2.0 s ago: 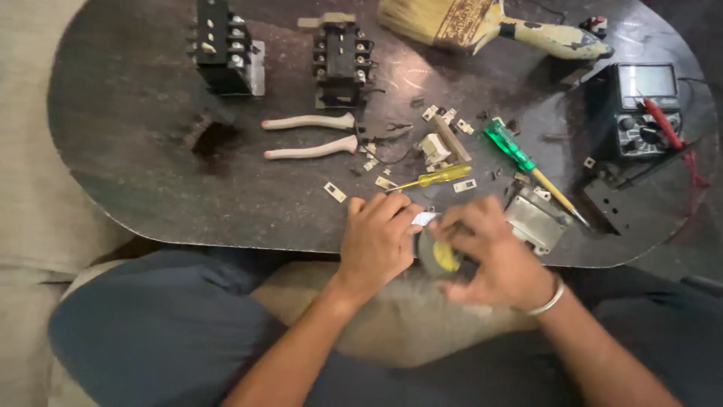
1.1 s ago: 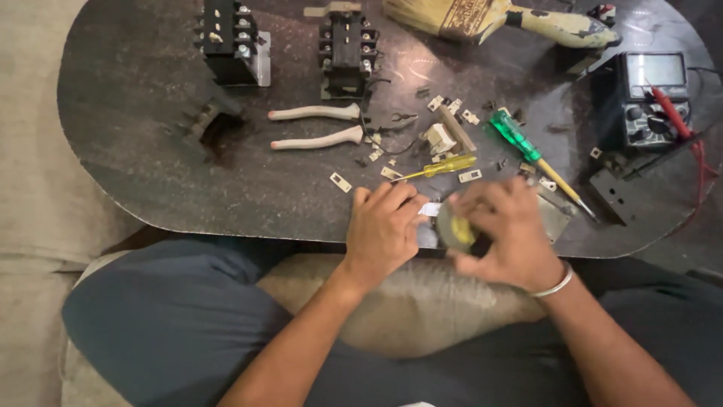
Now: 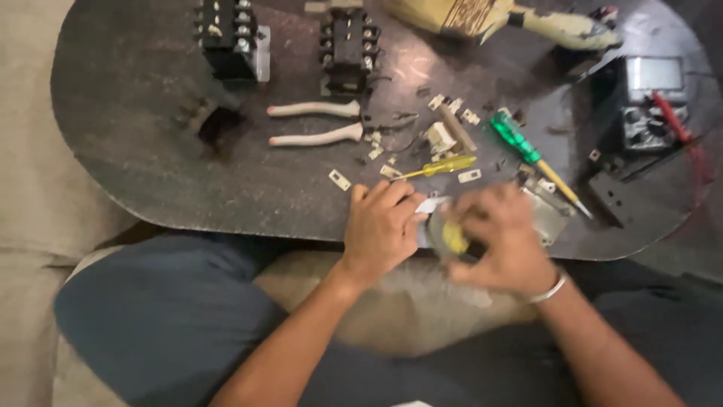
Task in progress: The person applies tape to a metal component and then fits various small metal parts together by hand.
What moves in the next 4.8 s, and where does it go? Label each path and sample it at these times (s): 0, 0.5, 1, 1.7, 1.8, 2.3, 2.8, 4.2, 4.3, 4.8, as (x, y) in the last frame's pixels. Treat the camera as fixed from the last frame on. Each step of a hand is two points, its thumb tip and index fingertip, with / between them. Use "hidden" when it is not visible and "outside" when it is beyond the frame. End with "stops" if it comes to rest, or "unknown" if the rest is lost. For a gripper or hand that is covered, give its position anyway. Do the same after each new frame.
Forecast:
gray abrasive wheel with yellow label: (464, 232) (502, 213) (478, 229) (471, 230) (469, 231) (466, 235) (472, 233) (463, 245) (472, 233) (473, 233)
silver metal core component: (423, 209) (430, 211) (426, 208) (423, 219) (422, 219) (426, 219) stops
left hand: (422, 216)/(426, 200) (420, 219)/(425, 198) (427, 227)/(426, 194) (426, 234)/(428, 208) (429, 233)/(430, 207) (430, 234)/(428, 204) (431, 251)/(431, 212) (429, 237)/(431, 203) stops
right hand: (450, 269)/(448, 216) (475, 247)/(493, 175) (457, 265)/(467, 202) (455, 267)/(457, 206) (452, 267)/(455, 205) (451, 270)/(454, 209) (457, 266)/(460, 207) (449, 279)/(449, 225) (453, 265)/(460, 210) (456, 265)/(462, 211)

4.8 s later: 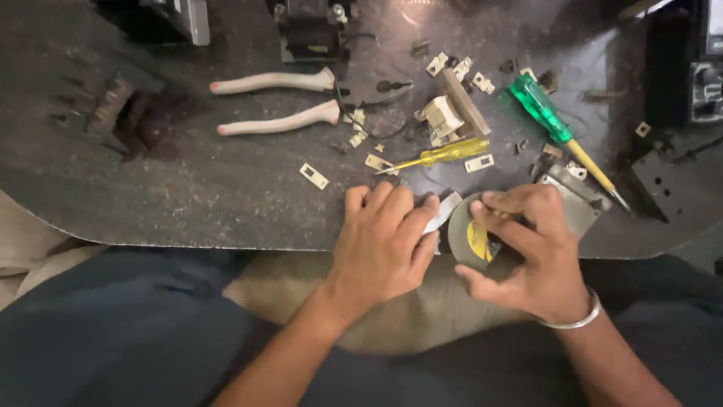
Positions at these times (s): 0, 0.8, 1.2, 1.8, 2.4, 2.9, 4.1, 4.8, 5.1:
gray abrasive wheel with yellow label: (489, 235) (487, 226) (468, 244) (491, 224) (473, 247) (476, 246) (482, 231) (494, 205) (498, 209)
right hand: (465, 271)/(477, 208) (460, 264)/(473, 203) (450, 289)/(449, 225) (459, 260)/(473, 200) (449, 290)/(453, 232) (453, 283)/(458, 224) (460, 272)/(463, 215) (467, 239)/(480, 188) (470, 241)/(479, 186)

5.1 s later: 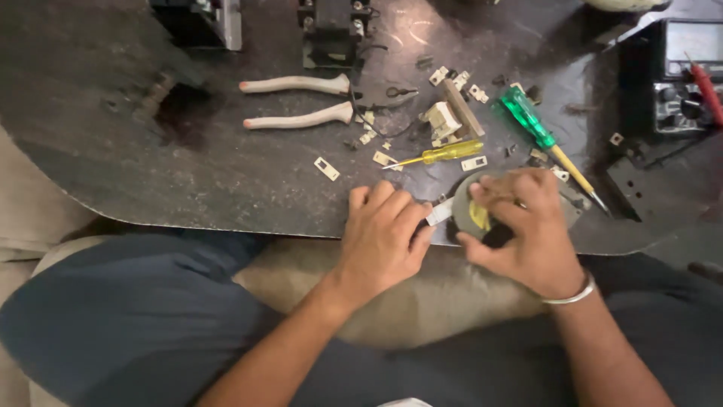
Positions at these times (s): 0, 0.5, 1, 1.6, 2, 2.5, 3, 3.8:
gray abrasive wheel with yellow label: (489, 210) (486, 210) (486, 214) (479, 211) (484, 216) (481, 222) (474, 230) (467, 235)
right hand: (465, 239)/(473, 190) (461, 237)/(472, 193) (463, 244)/(477, 213) (452, 253)/(463, 208) (464, 248)/(470, 214) (464, 259)/(467, 226) (454, 263)/(462, 231) (446, 271)/(451, 226)

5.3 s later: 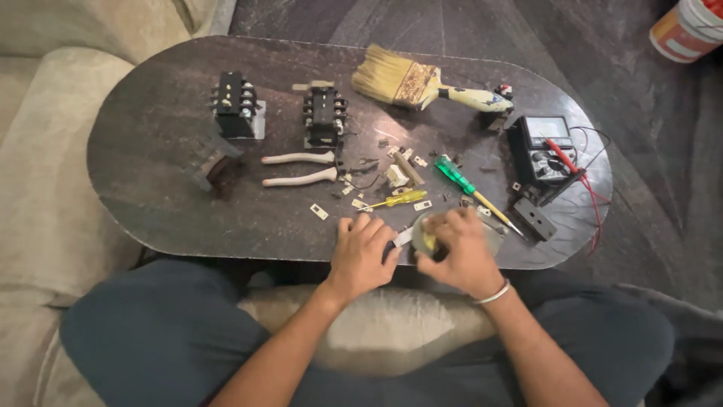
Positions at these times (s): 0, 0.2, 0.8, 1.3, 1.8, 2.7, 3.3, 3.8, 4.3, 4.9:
gray abrasive wheel with yellow label: (438, 237) (435, 240) (437, 236) (425, 248) (441, 242) (442, 245) (449, 241) (434, 253) (435, 253) (431, 259)
right hand: (421, 258)/(427, 229) (418, 260)/(423, 231) (422, 256)/(427, 225) (412, 278)/(415, 244) (424, 264)/(433, 232) (426, 268)/(434, 235) (430, 263)/(440, 231) (424, 284)/(426, 252) (423, 280)/(425, 245) (419, 289)/(422, 255)

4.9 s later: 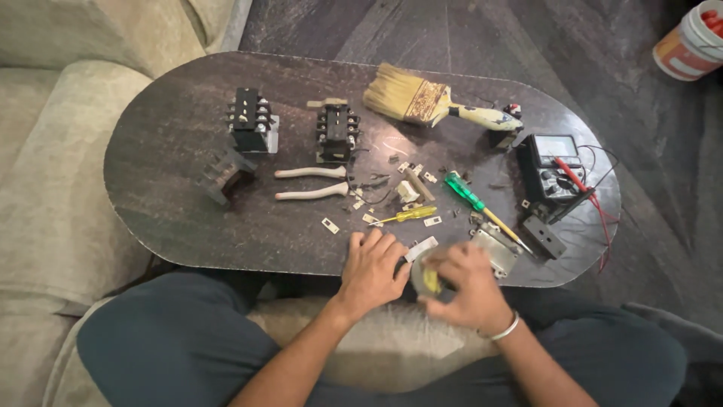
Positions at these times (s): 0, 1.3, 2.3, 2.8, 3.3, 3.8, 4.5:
gray abrasive wheel with yellow label: (437, 275) (451, 255) (442, 268) (442, 267) (451, 261) (435, 263) (425, 265)
left hand: (410, 267)/(405, 255) (412, 268)/(407, 255) (405, 252)/(402, 241) (415, 288)/(412, 238) (408, 267)/(407, 247) (406, 268)/(401, 248) (399, 271)/(401, 251)
right hand: (425, 305)/(428, 271) (434, 277)/(442, 245) (426, 292)/(429, 256) (430, 296)/(427, 258) (438, 288)/(439, 252) (425, 293)/(423, 255) (411, 288)/(416, 256)

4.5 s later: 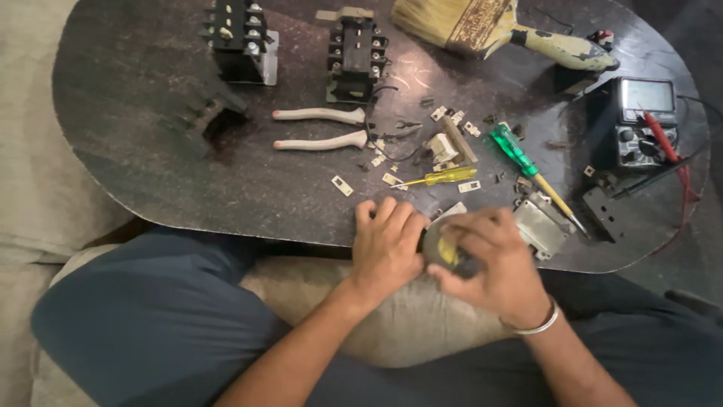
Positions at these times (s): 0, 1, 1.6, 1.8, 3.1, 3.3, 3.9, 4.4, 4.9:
gray abrasive wheel with yellow label: (455, 246) (450, 254) (450, 246) (454, 243) (453, 255) (450, 254) (469, 231) (466, 234) (456, 242)
left hand: (420, 244)/(425, 224) (424, 239)/(429, 222) (428, 238)/(423, 226) (430, 242)/(425, 228) (422, 237)/(429, 224) (418, 238)/(422, 227) (433, 239)/(424, 229) (429, 241)/(421, 230) (428, 247)/(424, 225)
right hand: (436, 271)/(445, 235) (434, 287)/(441, 246) (435, 272)/(448, 242) (441, 274)/(446, 235) (440, 289)/(442, 247) (436, 289)/(440, 248) (449, 256)/(463, 222) (447, 264)/(462, 232) (438, 277)/(448, 229)

